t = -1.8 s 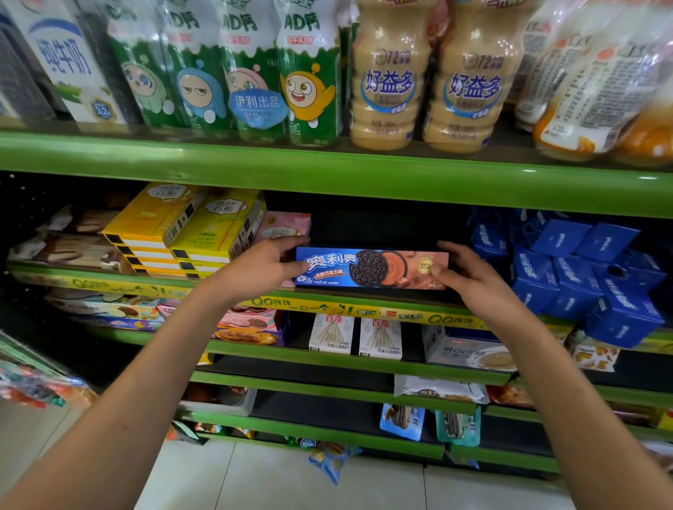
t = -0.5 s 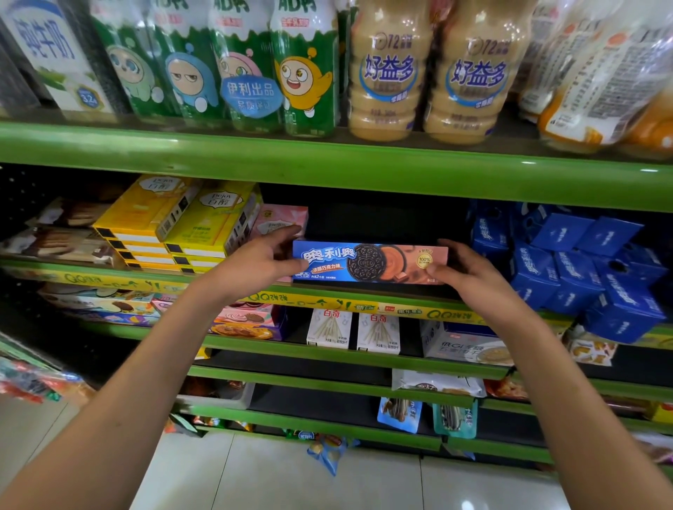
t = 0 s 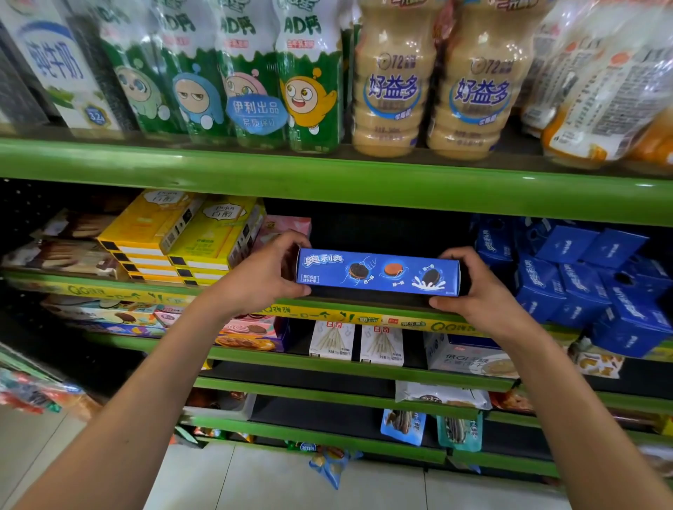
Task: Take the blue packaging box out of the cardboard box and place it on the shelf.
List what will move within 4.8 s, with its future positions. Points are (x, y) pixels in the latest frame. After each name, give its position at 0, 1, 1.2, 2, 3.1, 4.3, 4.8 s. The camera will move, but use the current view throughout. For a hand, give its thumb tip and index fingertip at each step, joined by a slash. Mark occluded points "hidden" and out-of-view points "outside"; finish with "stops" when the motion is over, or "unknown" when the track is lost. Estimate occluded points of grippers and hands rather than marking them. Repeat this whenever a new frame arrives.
blue and brown chocolate Oreo box: (377, 272) (377, 274) (377, 275) (377, 275) (370, 280) (368, 291) (368, 291)
blue original Oreo box: (558, 239) (558, 239) (558, 239) (558, 239) (558, 239) (581, 240) (586, 240)
left hand: (308, 294)/(311, 250) (311, 296)/(312, 252) (311, 298)/(313, 253) (311, 297)/(312, 254) (309, 266)/(311, 247) (584, 243)/(554, 213) (556, 236)/(553, 238)
right hand: (430, 304)/(438, 264) (431, 301)/(438, 261) (431, 301)/(439, 262) (431, 300)/(440, 262) (426, 298)/(430, 250) (586, 321)/(584, 282) (619, 314)/(616, 284)

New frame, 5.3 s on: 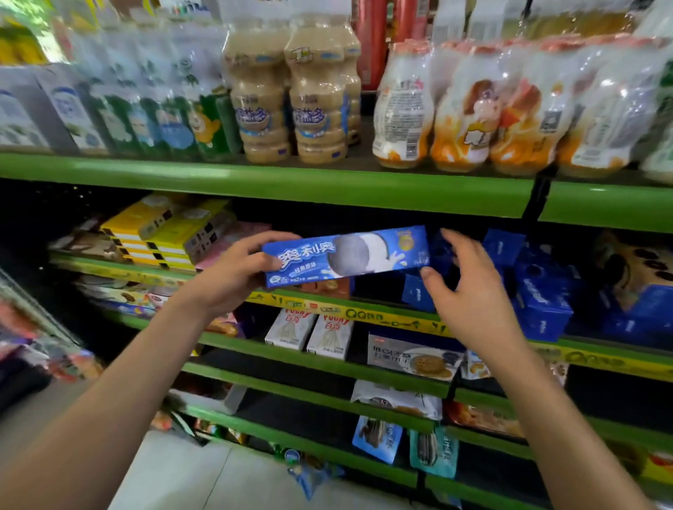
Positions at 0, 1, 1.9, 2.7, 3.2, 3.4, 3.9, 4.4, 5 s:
blue original Oreo box: (347, 256) (280, 245) (292, 237) (292, 239) (286, 236) (287, 234) (283, 236) (286, 235) (294, 247)
left hand: (283, 272)/(299, 245) (217, 231)/(232, 225) (237, 227)/(248, 218) (235, 228)/(249, 224) (220, 246)/(231, 215) (218, 252)/(225, 216) (220, 255)/(218, 217) (222, 253)/(223, 217) (235, 248)/(242, 214)
right hand: (423, 266)/(438, 228) (339, 246)/(344, 234) (338, 237)/(347, 225) (337, 239)/(351, 224) (337, 261)/(348, 222) (344, 269)/(346, 224) (340, 268)/(338, 223) (342, 267)/(340, 222) (342, 267)/(350, 228)

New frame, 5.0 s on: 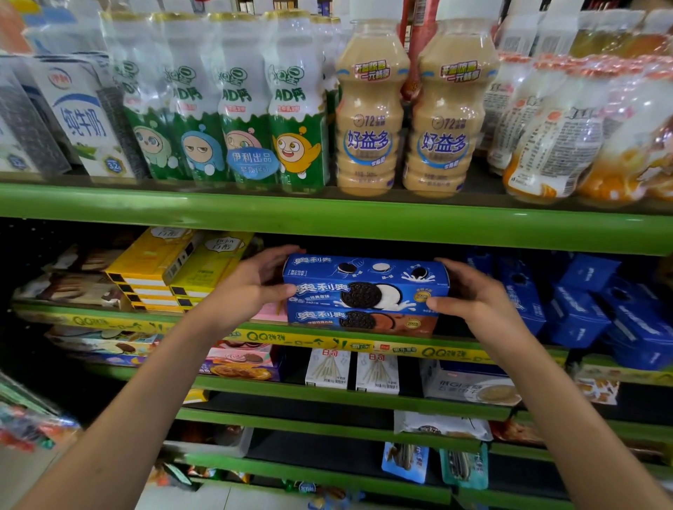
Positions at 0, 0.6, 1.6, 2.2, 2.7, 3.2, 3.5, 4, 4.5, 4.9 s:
blue and brown chocolate Oreo box: (522, 294) (522, 294) (527, 291) (506, 342) (484, 374) (471, 353) (472, 343) (467, 342) (475, 345) (482, 345)
left hand: (293, 289)/(299, 248) (289, 288)/(289, 247) (554, 322)/(511, 285) (503, 389)/(455, 353) (464, 415)/(420, 360) (442, 369)/(412, 340) (432, 355)/(407, 341) (408, 351)/(413, 346) (416, 352)/(434, 348) (436, 351)/(440, 351)
right hand: (426, 304)/(433, 260) (427, 309)/(436, 261) (568, 336)/(568, 323) (573, 334)/(562, 292) (553, 350)/(539, 318) (543, 327)/(524, 294) (552, 333)/(513, 303) (555, 332)/(514, 301) (562, 336)/(517, 300) (568, 336)/(519, 303)

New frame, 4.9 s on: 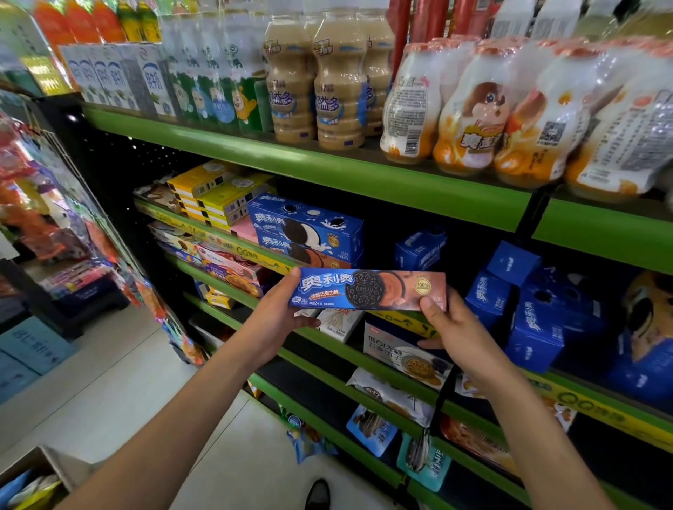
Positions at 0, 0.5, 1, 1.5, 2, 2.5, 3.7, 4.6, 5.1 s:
blue and brown chocolate Oreo box: (367, 289) (367, 289) (366, 304) (369, 301) (369, 301) (367, 301) (376, 231) (345, 210) (364, 242)
left hand: (303, 266)/(323, 278) (306, 267)/(323, 278) (310, 325)/(312, 282) (313, 317)/(315, 275) (313, 319)/(316, 278) (314, 322)/(314, 282) (296, 246)/(307, 223) (293, 247)/(309, 219) (294, 244)/(311, 219)
right hand: (426, 295)/(423, 271) (424, 295)/(422, 273) (417, 340)/(418, 304) (418, 333)/(421, 297) (417, 332)/(420, 296) (417, 331)/(419, 292) (416, 274)/(444, 247) (371, 230)/(374, 203) (368, 257)/(364, 239)

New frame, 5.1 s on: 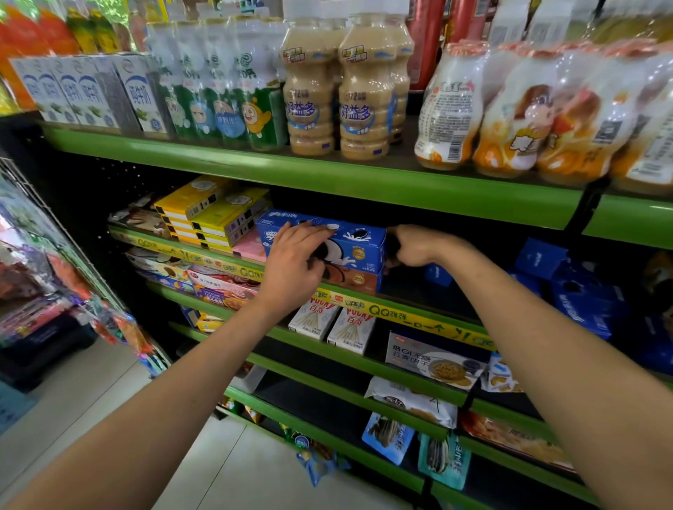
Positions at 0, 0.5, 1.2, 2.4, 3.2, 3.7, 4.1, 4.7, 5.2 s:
blue and brown chocolate Oreo box: (439, 274) (441, 273) (484, 278) (425, 331) (481, 348) (405, 307) (398, 288) (400, 295) (401, 295)
left hand: (314, 260)/(329, 232) (314, 261)/(326, 233) (392, 293)/(395, 269) (348, 350)/(339, 305) (406, 300)/(376, 270) (326, 307)/(310, 272) (358, 321)/(320, 270) (362, 328)/(318, 273) (358, 326)/(319, 276)
right hand: (387, 265)/(379, 247) (416, 252)/(422, 224) (493, 308)/(490, 304) (498, 348)/(489, 308) (538, 417)/(470, 329) (493, 330)/(484, 299) (451, 310)/(458, 260) (442, 315)/(464, 273) (440, 316)/(464, 269)

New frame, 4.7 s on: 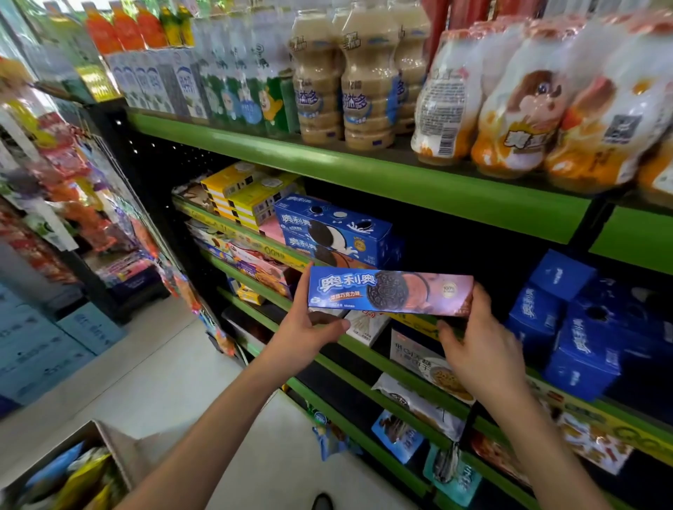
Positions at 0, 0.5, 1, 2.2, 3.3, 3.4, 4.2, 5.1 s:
blue and brown chocolate Oreo box: (390, 291) (389, 291) (389, 291) (390, 288) (391, 289) (391, 289) (404, 311) (405, 307)
left hand: (349, 318)/(312, 258) (340, 315)/(313, 261) (342, 309)/(313, 259) (335, 311)/(322, 264) (338, 305)/(321, 260) (338, 303)/(319, 260) (346, 330)/(343, 291) (344, 327)/(345, 287)
right hand: (438, 320)/(471, 279) (436, 321)/(471, 275) (441, 322)/(466, 295) (436, 317)/(468, 286) (447, 301)/(461, 293) (448, 300)/(459, 291) (455, 337)/(465, 296) (447, 335)/(466, 291)

